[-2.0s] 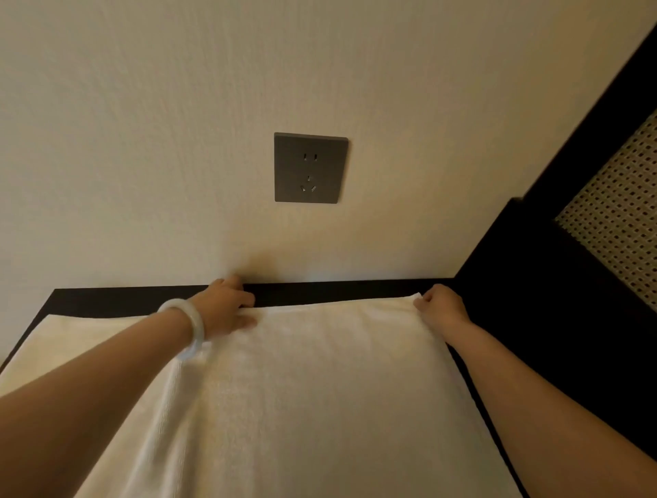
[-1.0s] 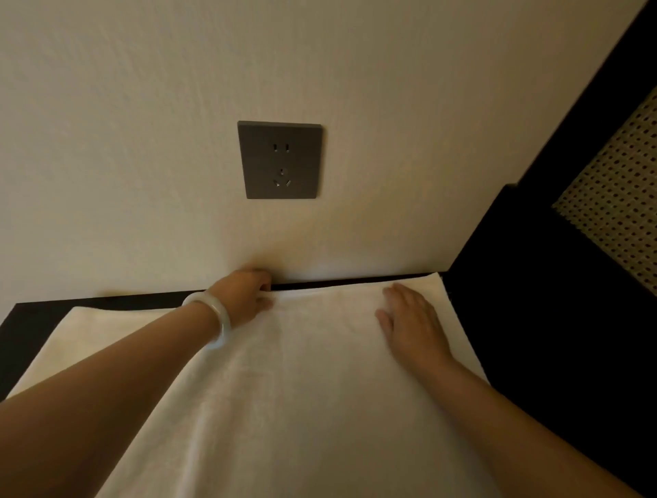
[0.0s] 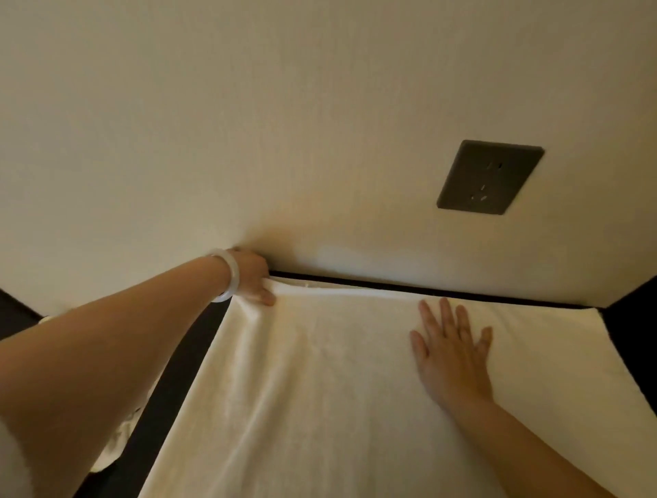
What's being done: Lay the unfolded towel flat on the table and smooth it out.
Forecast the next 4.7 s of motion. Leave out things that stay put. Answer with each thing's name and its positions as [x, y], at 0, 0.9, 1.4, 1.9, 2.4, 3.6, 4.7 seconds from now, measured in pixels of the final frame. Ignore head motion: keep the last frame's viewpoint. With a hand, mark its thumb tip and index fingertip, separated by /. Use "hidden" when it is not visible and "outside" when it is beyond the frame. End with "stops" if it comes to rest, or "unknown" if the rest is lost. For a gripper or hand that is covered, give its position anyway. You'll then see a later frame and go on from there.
large white towel: [400, 431] [396, 435] [389, 459] [390, 490] outside [404, 485] outside
left hand: [274, 296]/[256, 290] [294, 312]/[285, 277] [311, 324]/[295, 289] [341, 382]/[335, 338] [298, 404]/[281, 358] [322, 369]/[303, 328] outside/[192, 448]
right hand: [415, 331]/[425, 299] [418, 331]/[427, 301] [421, 350]/[437, 319] [556, 418]/[579, 385] [612, 456]/[636, 424] [467, 378]/[484, 344] outside

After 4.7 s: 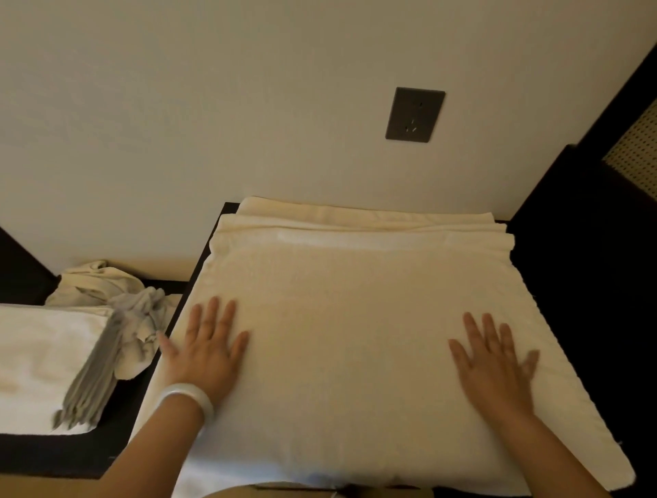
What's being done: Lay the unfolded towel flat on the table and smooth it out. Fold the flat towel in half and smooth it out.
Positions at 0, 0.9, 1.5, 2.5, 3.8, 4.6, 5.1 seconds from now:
large white towel: [364, 344] [370, 318] [373, 324] [379, 327] [364, 294] [348, 304] [343, 288]
left hand: [243, 331]/[228, 297] [295, 281]/[280, 254] [226, 336]/[212, 303] [152, 377]/[169, 345] [220, 253]/[225, 267] [206, 297]/[210, 309] [220, 237]/[220, 247]
right hand: [456, 342]/[472, 314] [412, 286]/[432, 269] [399, 322]/[417, 295] [333, 405]/[316, 371] [364, 252]/[368, 262] [388, 300]/[385, 307] [344, 244]/[350, 249]

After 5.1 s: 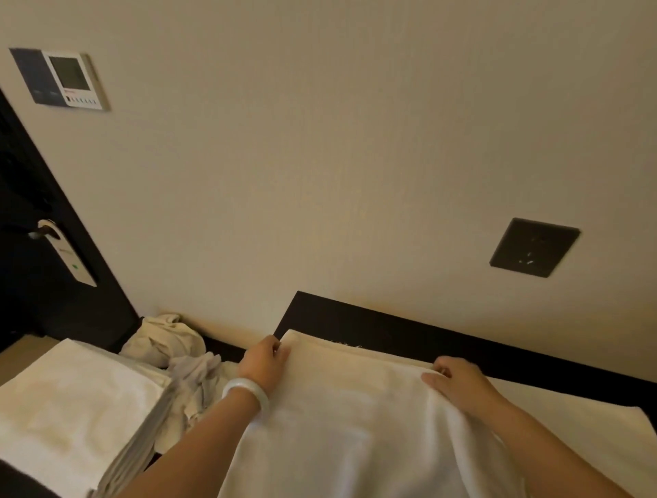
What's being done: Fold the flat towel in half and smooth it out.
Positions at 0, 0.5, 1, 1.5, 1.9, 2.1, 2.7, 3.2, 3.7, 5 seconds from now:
large white towel: [416, 442] [411, 424] [423, 429] [407, 433] [390, 442] [387, 446] [391, 475] outside [412, 487] outside
left hand: [286, 341]/[283, 348] [287, 329]/[287, 340] [290, 330]/[284, 331] [315, 364]/[307, 332] [242, 460]/[234, 460] outside outside/[200, 474] [295, 467]/[287, 414] [335, 446]/[324, 399] [464, 485]/[451, 420]
right hand: [422, 377]/[429, 385] [422, 352]/[431, 365] [421, 352]/[432, 338] [329, 367]/[329, 336] [276, 381]/[273, 349] [276, 381]/[276, 347] [279, 376]/[279, 345] [437, 445]/[445, 404] outside outside

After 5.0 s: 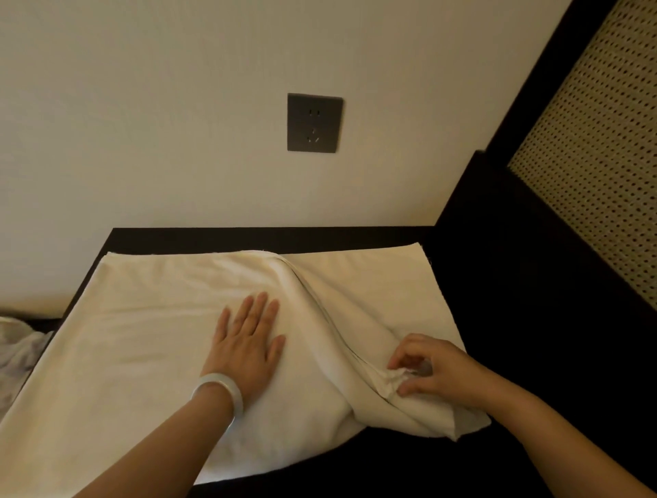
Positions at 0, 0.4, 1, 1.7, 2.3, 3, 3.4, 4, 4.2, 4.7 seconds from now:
large white towel: [257, 354] [255, 354] [273, 349] [277, 347] [278, 350] [276, 356] [273, 353] [270, 354] [269, 353] [279, 348]
left hand: [278, 334]/[272, 293] [279, 334]/[272, 294] [279, 333]/[268, 292] [281, 330]/[271, 292] [279, 333]/[270, 293] [278, 335]/[270, 296] [276, 332]/[271, 297] [327, 329]/[322, 292] [289, 303]/[272, 273] [357, 301]/[351, 270]
right hand: [394, 392]/[389, 369] [398, 385]/[395, 382] [432, 249]/[428, 248] [422, 256]/[434, 249] [449, 326]/[450, 325] [491, 408]/[499, 424] [508, 373]/[504, 372] [345, 344]/[350, 305] [414, 321]/[429, 294] [413, 266]/[422, 246]

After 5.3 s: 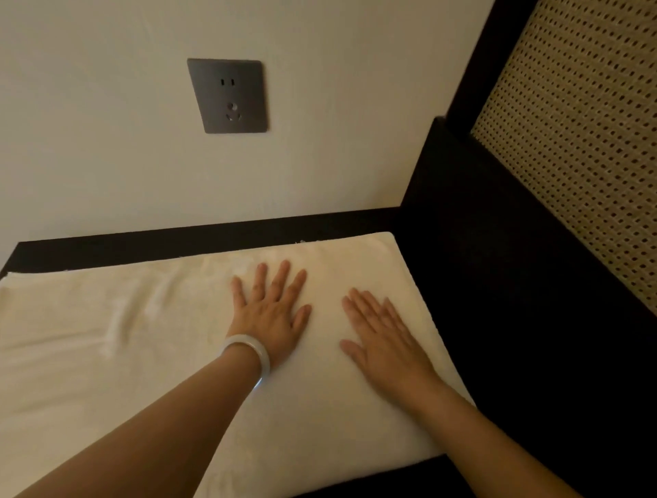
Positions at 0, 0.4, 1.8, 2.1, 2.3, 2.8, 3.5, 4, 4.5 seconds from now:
large white towel: [221, 370] [222, 374] [230, 371] [230, 369] [218, 371] [200, 380] [183, 388] [194, 385] [208, 376]
left hand: [307, 304]/[301, 266] [320, 321]/[315, 281] [117, 308]/[116, 273] [96, 284]/[75, 254] [190, 335]/[185, 297] [208, 342]/[196, 305] [226, 419]/[225, 358] [222, 424]/[227, 355] [228, 414]/[226, 355]
right hand: [343, 332]/[349, 290] [372, 388]/[378, 338] [184, 328]/[192, 285] [184, 328]/[192, 286] [197, 324]/[196, 286] [334, 345]/[356, 311] [411, 390]/[431, 346] [427, 340]/[444, 338] [357, 300]/[374, 270]

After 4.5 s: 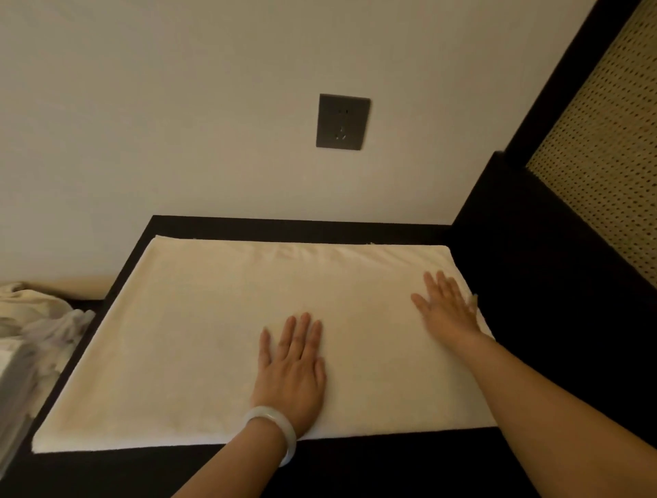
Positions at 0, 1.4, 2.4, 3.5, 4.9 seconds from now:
large white towel: [293, 334] [240, 336] [245, 340] [242, 345] [245, 333]
left hand: [319, 356]/[315, 315] [310, 358]/[296, 357] [312, 373]/[296, 379] [284, 333]/[265, 307] [320, 305]/[308, 274]
right hand: [416, 294]/[430, 273] [337, 388]/[325, 381] [311, 271]/[323, 257] [332, 273]/[344, 248] [342, 296]/[356, 267]

